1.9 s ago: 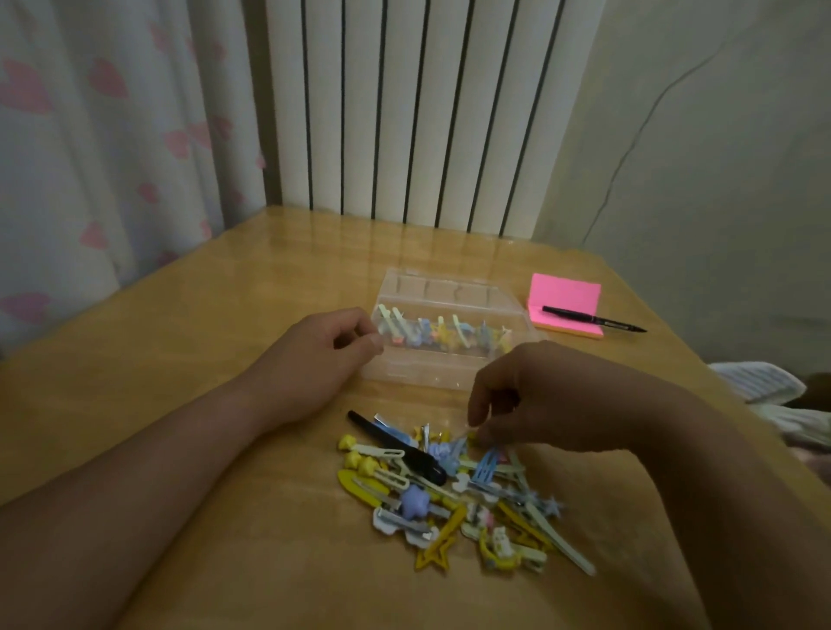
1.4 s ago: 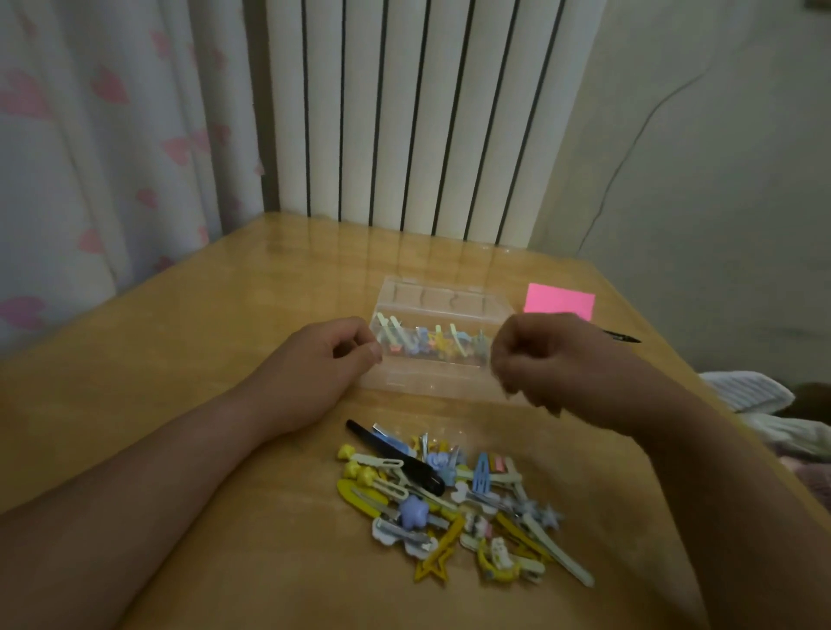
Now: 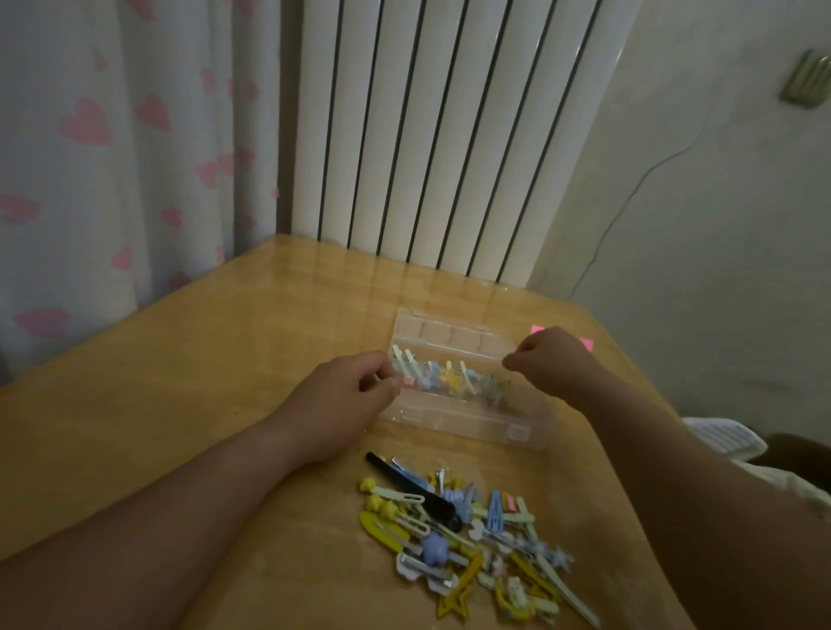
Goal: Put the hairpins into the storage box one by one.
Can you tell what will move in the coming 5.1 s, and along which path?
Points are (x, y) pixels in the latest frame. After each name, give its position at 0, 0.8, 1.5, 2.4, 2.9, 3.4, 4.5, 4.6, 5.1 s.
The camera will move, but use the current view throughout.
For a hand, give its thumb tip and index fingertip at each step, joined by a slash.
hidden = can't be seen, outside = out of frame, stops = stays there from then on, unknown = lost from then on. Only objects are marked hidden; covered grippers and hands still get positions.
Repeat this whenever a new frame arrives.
small yellow hairpin: (504, 370) (505, 379) (506, 389) stops
light blue hair clip: (410, 474) (410, 474) (397, 467) (433, 388) (400, 390) (391, 402) stops
left hand: (398, 378)/(394, 397) (403, 374)/(408, 380) (391, 378)/(403, 383) (391, 364)/(395, 348) (382, 364)/(387, 352) (383, 359)/(390, 354) (390, 373)/(401, 358) stops
right hand: (506, 361)/(518, 370) (479, 367)/(479, 378) (392, 480)/(396, 458) (437, 389)/(436, 403) (406, 388)/(412, 395) (420, 358)/(420, 370) (430, 363)/(426, 361) (419, 372)/(413, 373) (427, 369)/(417, 366)

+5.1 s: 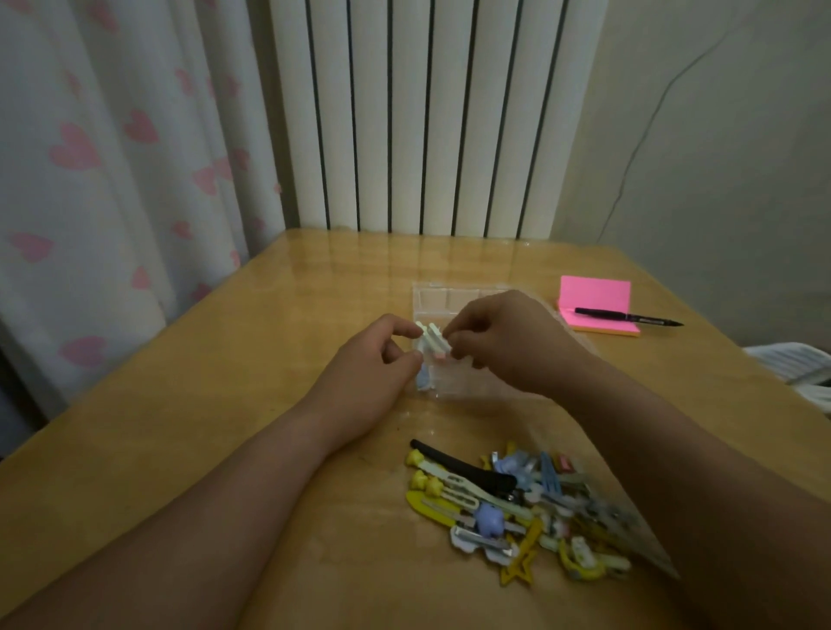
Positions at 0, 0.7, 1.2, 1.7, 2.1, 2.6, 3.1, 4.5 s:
blue hairpin with round ornament: (508, 462) (498, 459) (472, 355) (439, 356) (441, 379) stops
yellow hairpin with metal clip: (490, 460) (490, 460) (490, 460) (490, 460) (490, 460) (490, 460) (481, 456) (473, 346)
right hand: (454, 338)/(444, 338) (495, 457)/(503, 447) (483, 366)/(480, 363) (439, 360)/(446, 356) (471, 335)/(468, 339) (498, 442)/(475, 428) (492, 451)/(488, 442) (468, 349)/(477, 350)

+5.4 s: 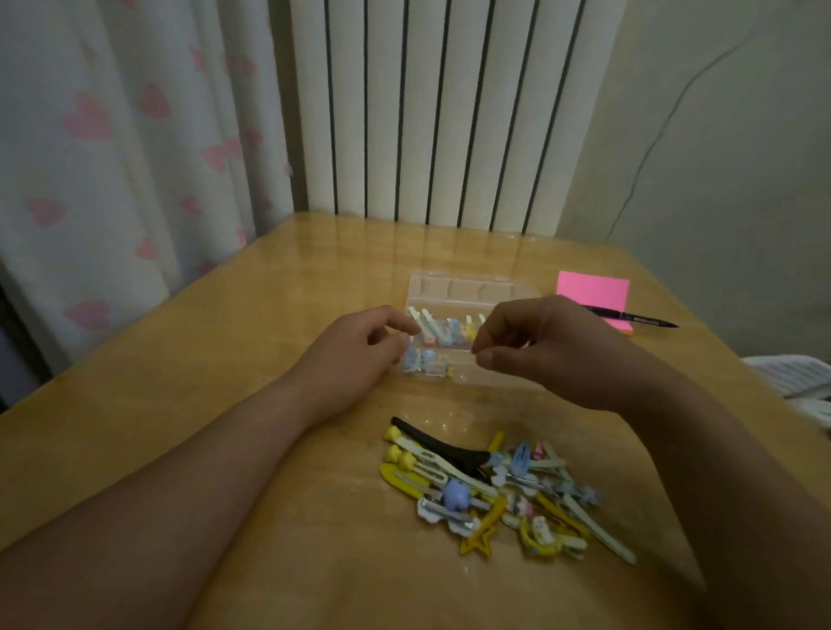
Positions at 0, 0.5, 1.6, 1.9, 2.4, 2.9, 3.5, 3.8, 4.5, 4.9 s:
slim yellow hairpin: (496, 443) (491, 446) (447, 336) (433, 348) (429, 381) stops
pink hairpin: (538, 452) (538, 452) (538, 452) (538, 452) (538, 452) (526, 446) (450, 336) (427, 356) (432, 363) (432, 363)
cream hairpin: (553, 459) (553, 459) (553, 459) (553, 459) (553, 459) (553, 459) (553, 459) (553, 459) (553, 459) (542, 446)
left hand: (405, 330)/(421, 331) (402, 333)/(418, 330) (406, 330)/(419, 331) (407, 330)/(420, 330) (426, 353)/(422, 364) (393, 359)/(387, 376) (380, 341)/(377, 323) (380, 350)/(376, 329) (385, 351)/(373, 375) (382, 353)/(372, 376)
right hand: (481, 356)/(477, 353) (494, 437)/(486, 435) (453, 338)/(457, 342) (437, 339)/(448, 345) (522, 384)/(532, 402) (524, 437)/(527, 438) (455, 323)/(460, 324) (433, 353)/(442, 348) (495, 335)/(496, 343) (533, 442)/(532, 434)

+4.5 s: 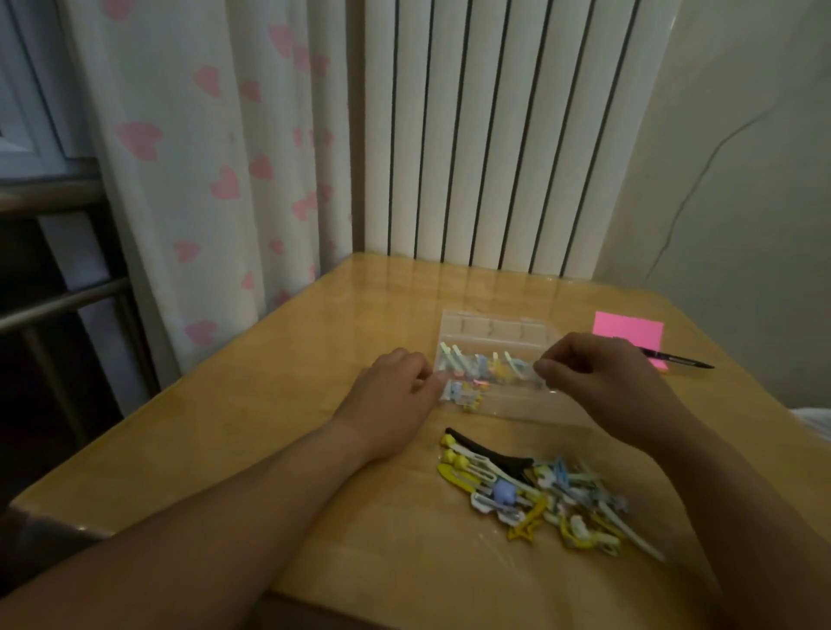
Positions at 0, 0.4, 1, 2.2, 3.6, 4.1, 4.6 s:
cream hairpin: (587, 470) (578, 462) (581, 429) (492, 381) (491, 397) hidden hidden
blue snap hair clip: (561, 474) (561, 474) (561, 474) (561, 474) (535, 366) (479, 376) (485, 396)
left hand: (442, 372)/(430, 392) (438, 374)/(428, 394) (439, 376)/(433, 394) (440, 373)/(426, 391) (439, 372)/(443, 353) stops
right hand: (537, 362)/(538, 368) (570, 457)/(570, 450) (579, 395)/(578, 399) (495, 361)/(500, 366) (533, 358)/(533, 357) (487, 375)/(489, 371) (505, 364)/(504, 368)

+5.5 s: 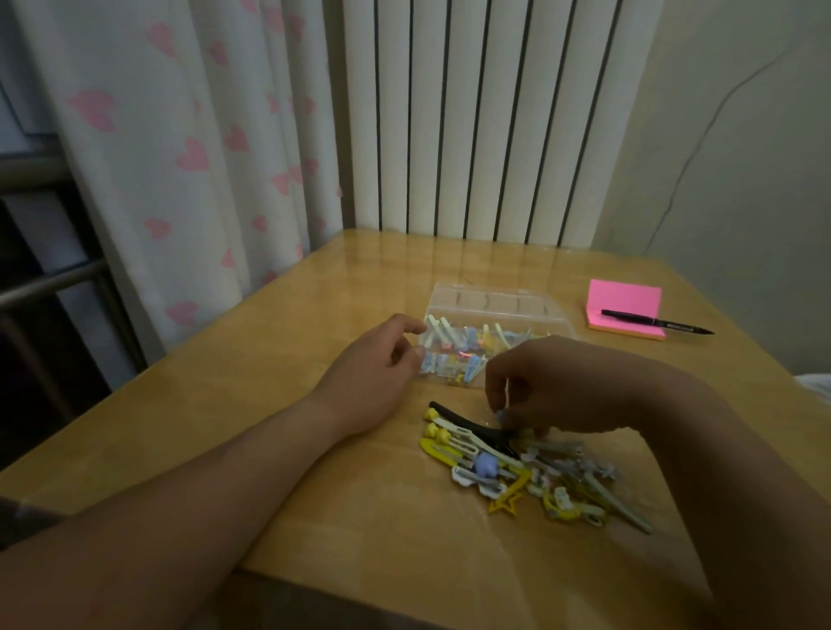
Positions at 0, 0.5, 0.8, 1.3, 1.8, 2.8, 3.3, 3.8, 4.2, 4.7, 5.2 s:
small pale blue hairpin: (503, 417) (499, 351) (487, 364) (485, 371) stops
cream hairpin with yellow flower: (549, 446) (549, 446) (549, 446) (549, 446) (536, 443) (511, 367) (501, 366) stops
right hand: (502, 418)/(495, 412) (496, 341)/(501, 343) (486, 352)/(491, 359) (498, 331)/(499, 340) (548, 442)/(530, 429) (507, 358)/(510, 353) (499, 353)/(502, 353) (504, 349)/(509, 354) (507, 347)/(510, 353) (506, 342)/(510, 346) (546, 429)/(554, 428)

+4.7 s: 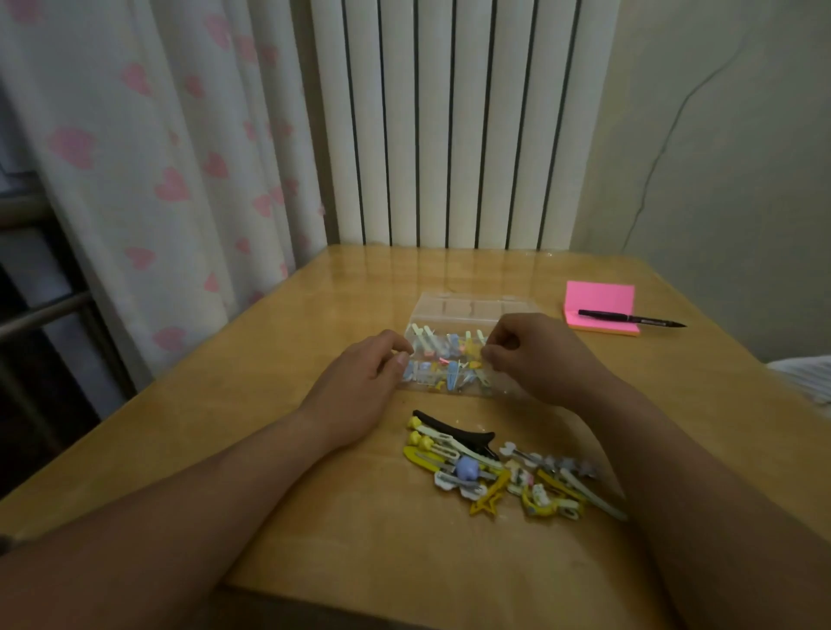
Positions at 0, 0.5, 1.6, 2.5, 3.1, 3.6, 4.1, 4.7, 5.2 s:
white decorated hairpin: (518, 455) (518, 455) (498, 373) (492, 379) stops
blue-grey star hairpin: (569, 466) (569, 466) (569, 466) (569, 466) (509, 344) (511, 375) stops
pale green and yellow hair clips: (576, 491) (576, 491) (576, 491) (576, 491) (576, 491) (576, 491) (576, 491) (576, 491) (527, 362)
right hand: (485, 348)/(489, 351) (524, 430)/(532, 429) (481, 365)/(511, 372) (572, 447)/(555, 437) (504, 339)/(505, 339) (511, 353)/(509, 354) (513, 334)/(517, 340) (548, 432)/(550, 430) (533, 367)/(536, 368)

